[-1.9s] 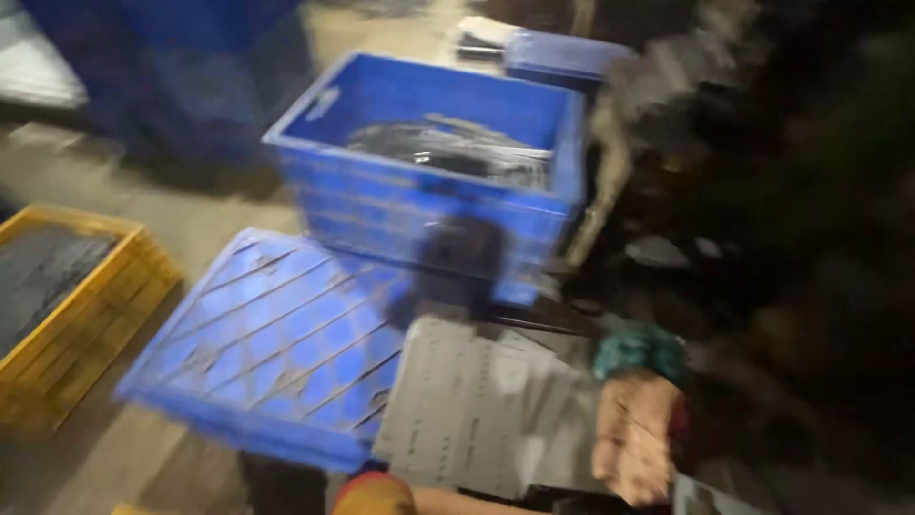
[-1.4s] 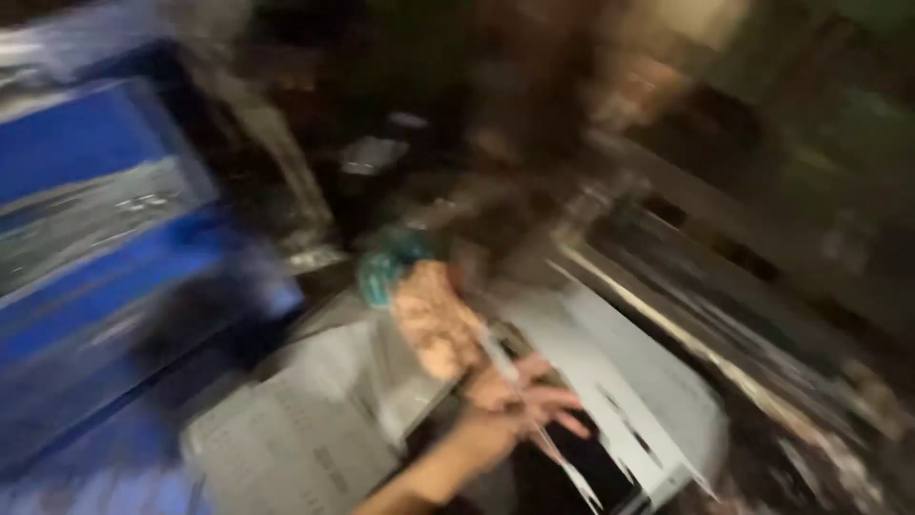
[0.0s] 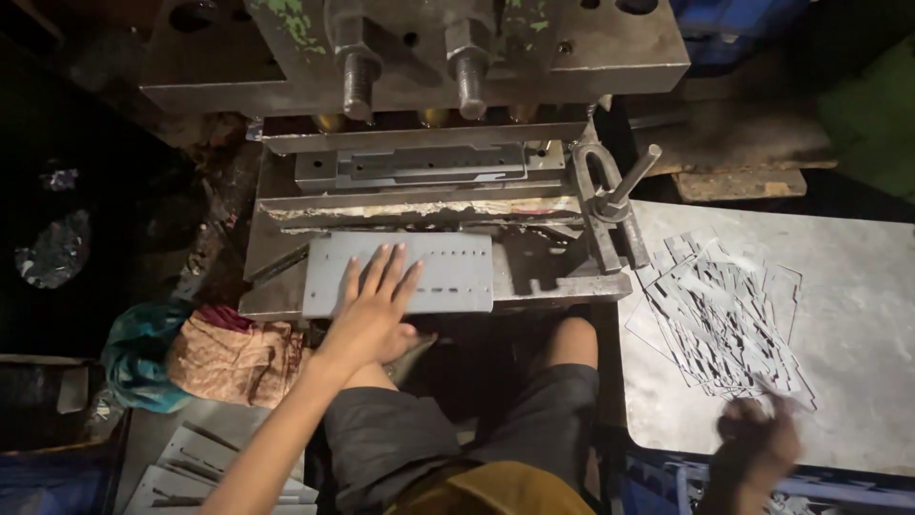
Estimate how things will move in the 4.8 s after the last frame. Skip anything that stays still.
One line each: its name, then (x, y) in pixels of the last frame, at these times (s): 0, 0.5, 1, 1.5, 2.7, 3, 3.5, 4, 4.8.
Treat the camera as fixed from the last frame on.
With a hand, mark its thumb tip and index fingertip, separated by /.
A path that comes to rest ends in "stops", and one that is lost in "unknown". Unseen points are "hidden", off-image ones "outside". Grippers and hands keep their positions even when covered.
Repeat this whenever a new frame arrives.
grey slotted metal plate: (429, 166) (429, 166) (454, 280) (709, 307) hidden hidden hidden hidden hidden
grey slotted metal plate: (400, 273) (329, 276) (383, 210) (423, 173) (423, 173) (457, 338) (484, 409) (494, 367) (433, 162)
grey slotted metal plate: hidden (410, 282) (410, 282) (410, 282) (353, 299) (419, 172) (422, 170) (422, 170) (480, 368)
left hand: (417, 329)/(418, 260) (328, 315)/(331, 288) (370, 260)/(384, 250) (450, 304)/(441, 246) (341, 331)/(337, 316) (409, 189)/(428, 204) (419, 174)/(440, 188) (449, 349)/(480, 325) (425, 175)/(445, 195)
right hand: (765, 401)/(756, 388) (479, 354)/(468, 348) (537, 272)/(519, 287) (761, 392)/(742, 363) (498, 181)/(486, 201) (543, 341)/(547, 331) (585, 387)/(558, 395) (538, 304)/(532, 319) (581, 355)/(553, 336)

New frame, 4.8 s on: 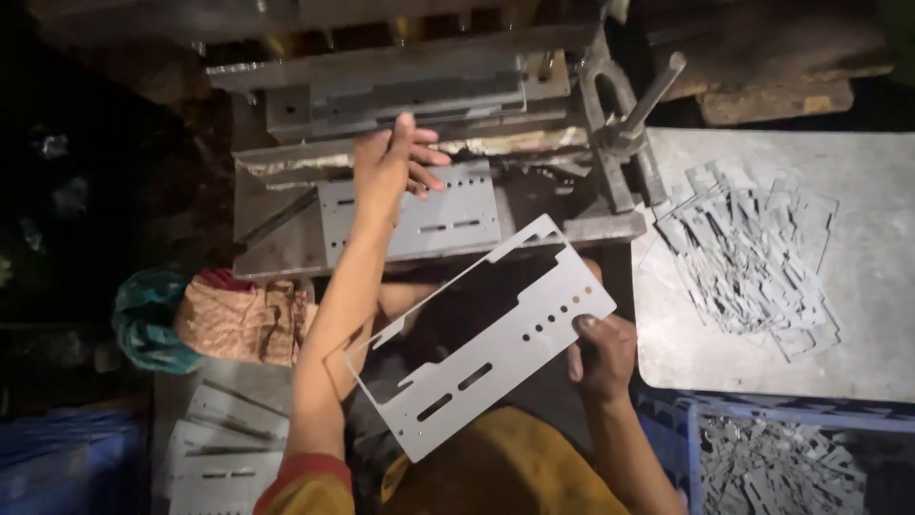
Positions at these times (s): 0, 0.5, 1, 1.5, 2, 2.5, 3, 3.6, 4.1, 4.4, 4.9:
grey slotted metal plate: (417, 97) (417, 97) (509, 210) (724, 251) hidden hidden hidden hidden hidden hidden hidden
grey slotted metal plate: (482, 336) (454, 295) (407, 140) (411, 110) (411, 110) (411, 110) (824, 258) (741, 253) hidden hidden hidden
grey slotted metal plate: (410, 213) (410, 213) (410, 213) (410, 213) (410, 213) (410, 213) (410, 213) (388, 235) (419, 110) stops
grey slotted metal plate: hidden hidden hidden hidden hidden hidden hidden (410, 219) (410, 219) (410, 219) (315, 247)
left hand: (413, 124)/(438, 146) (391, 300)/(406, 263) (343, 145)/(372, 135) (421, 283)/(429, 203) (408, 261)/(415, 195) (398, 254)/(410, 210) (411, 261)/(421, 189) (353, 266)/(352, 254) (414, 140)/(438, 146) (419, 277)/(432, 192) (331, 295)/(329, 273)
right hand: (590, 316)/(560, 297) (480, 186)/(469, 177) (580, 253)/(581, 250) (686, 315)/(666, 312) (490, 114)/(466, 120) (500, 127)/(468, 130) (825, 345)/(773, 336) (547, 314)/(533, 307) (541, 323)/(528, 315) (556, 318)/(542, 311) (511, 261)/(500, 248)

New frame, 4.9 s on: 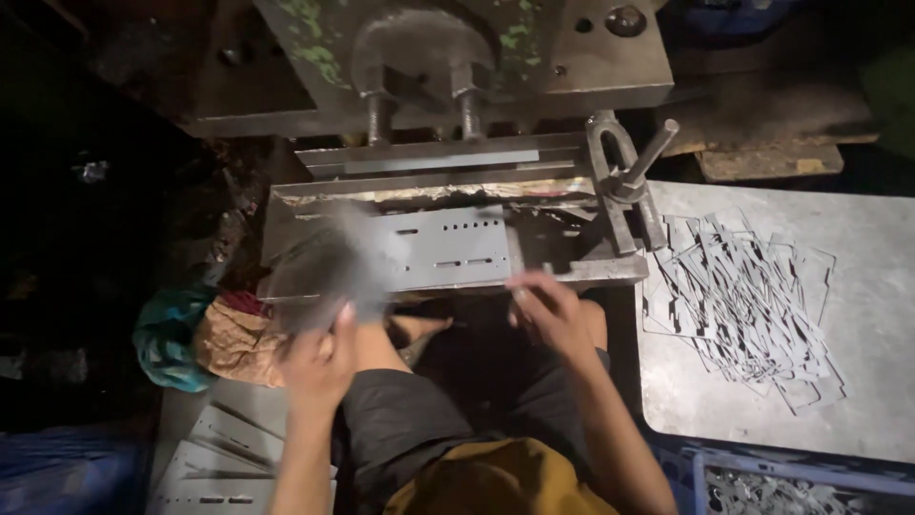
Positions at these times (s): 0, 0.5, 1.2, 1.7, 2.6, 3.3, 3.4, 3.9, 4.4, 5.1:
grey slotted metal plate: (440, 162) (476, 249) (508, 351) (515, 350) (437, 150) (437, 150) (445, 157) (731, 315) (752, 308) hidden
grey slotted metal plate: (336, 272) (396, 202) (438, 152) (438, 152) (505, 346) (413, 288) (384, 256) (439, 156) stops
grey slotted metal plate: (433, 248) (433, 248) (433, 248) (433, 248) (433, 248) (433, 248) (433, 248) (433, 248) (433, 248) (345, 337)
left hand: (347, 317)/(347, 296) (384, 257)/(387, 253) (442, 181)/(461, 193) (467, 331)/(500, 297) (417, 165)/(438, 176) (386, 312)/(397, 278) (368, 289)/(370, 253) (433, 198)/(436, 197) (435, 304)/(457, 230) (336, 373)/(338, 350)
right hand: (517, 293)/(507, 282) (548, 266)/(538, 282) (578, 368)/(560, 383) (550, 278)/(533, 287) (576, 360)/(557, 376) (499, 173)/(485, 176) (508, 171)/(496, 178) (761, 364)/(769, 374) (536, 284)/(536, 263) (531, 270)/(525, 262)

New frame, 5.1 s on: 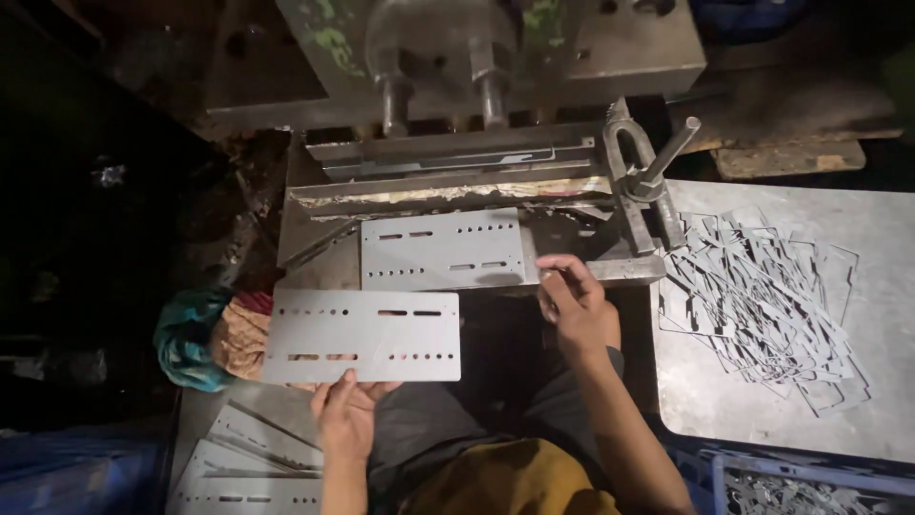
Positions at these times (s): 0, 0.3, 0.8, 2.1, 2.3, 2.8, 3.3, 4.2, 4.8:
grey slotted metal plate: (455, 159) (455, 159) (560, 292) (769, 285) hidden hidden hidden hidden hidden
grey slotted metal plate: (363, 336) (364, 313) (451, 158) (474, 136) (535, 285) (619, 323) (547, 355) (379, 245) (458, 141)
grey slotted metal plate: (442, 249) (442, 249) (442, 249) (442, 249) (434, 219) (441, 170) (455, 146) (463, 173) (522, 338)
left hand: (350, 369)/(352, 345) (357, 350)/(359, 324) (428, 177)/(452, 181) (436, 268)/(445, 232) (455, 252)/(444, 222) (443, 196)/(455, 200) (528, 281)/(553, 297) (358, 266)/(359, 232) (493, 241)/(503, 226)
right hand: (548, 271)/(542, 264) (512, 193)/(506, 187) (631, 320)/(642, 339) (548, 169)/(537, 192) (644, 312)/(624, 329) (711, 369)/(689, 383) (650, 348)/(630, 354) (517, 179)/(507, 193) (603, 344)/(584, 337)

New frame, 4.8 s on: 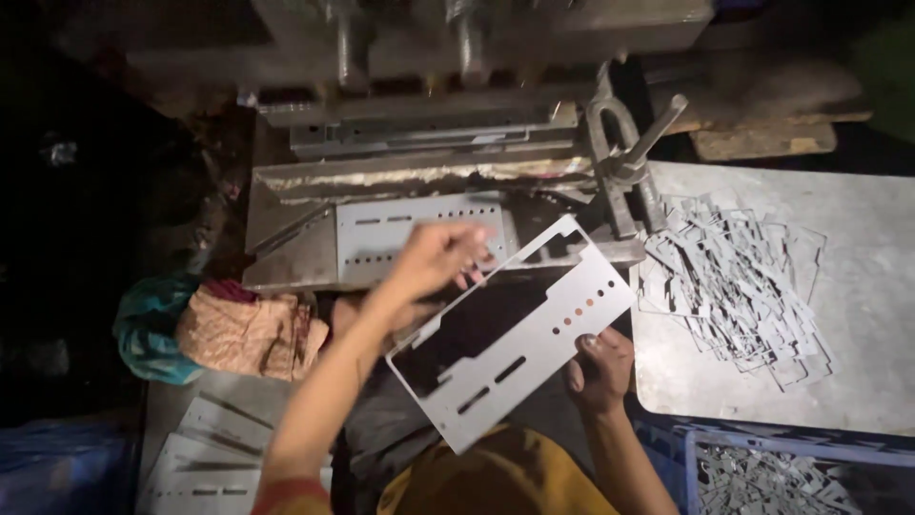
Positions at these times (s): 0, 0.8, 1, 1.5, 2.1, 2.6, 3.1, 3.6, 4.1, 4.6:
grey slotted metal plate: (440, 132) (441, 132) (438, 150) (481, 281) (723, 179) (797, 252) (797, 252) (797, 252) (797, 252) hidden
grey slotted metal plate: (510, 333) (520, 340) (524, 348) (527, 369) (600, 440) (542, 376) (432, 146) (445, 132) (445, 132) (453, 130)
grey slotted metal plate: (419, 236) (419, 236) (419, 236) (419, 236) (419, 236) (419, 236) (419, 236) (419, 236) (398, 228) (359, 237)
left hand: (479, 235)/(489, 219) (429, 146)/(441, 143) (423, 179)/(436, 176) (460, 304)/(463, 292) (695, 305)/(709, 292) (492, 343)/(539, 338) (403, 164)/(430, 153) (453, 193)/(458, 192) (416, 266)/(432, 223) (344, 277)/(343, 261)
right hand: (592, 337)/(572, 329) (600, 341)/(581, 337) (606, 351)/(585, 343) (618, 382)/(592, 374) (677, 482)/(645, 475) (594, 332)/(574, 338) (536, 293)/(531, 310) (525, 328)/(521, 345) (524, 333)/(521, 349) (521, 137)/(493, 147)

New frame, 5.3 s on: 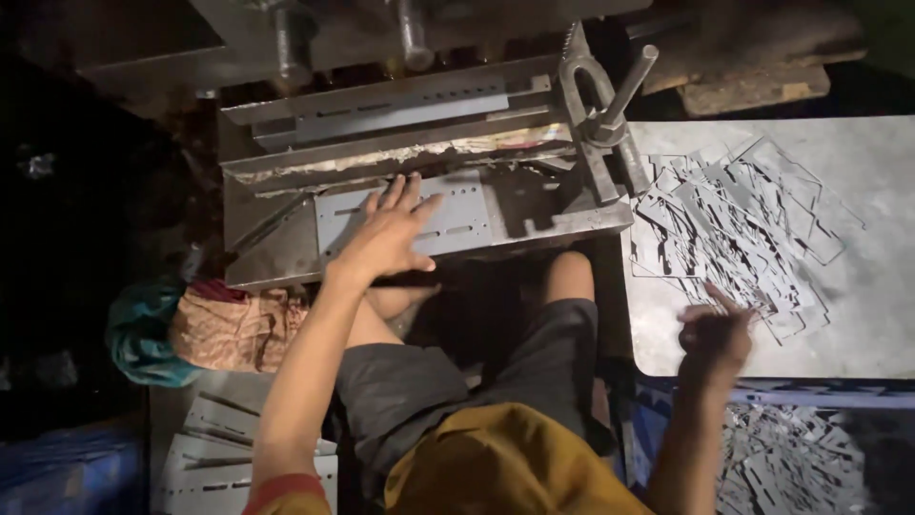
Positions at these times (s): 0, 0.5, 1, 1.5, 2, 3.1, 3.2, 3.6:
grey slotted metal plate: (402, 113) (402, 113) (429, 264) (536, 334) (421, 299) (405, 120) stops
grey slotted metal plate: (405, 217) (272, 254) (377, 124) (400, 119) (400, 119) (518, 316) (513, 328) (366, 265)
left hand: (436, 274)/(444, 188) (298, 279)/(291, 263) (353, 164)/(356, 155) (498, 279)/(530, 283) (378, 310)/(386, 272) (482, 267)/(513, 268) (465, 303)/(500, 290) (348, 299)/(350, 266)
right hand: (758, 314)/(705, 291) (509, 197)/(495, 188) (533, 254)/(516, 270) (608, 292)/(584, 297) (546, 239)/(530, 248) (596, 283)/(573, 292) (569, 266)/(556, 272) (479, 112)/(462, 122)

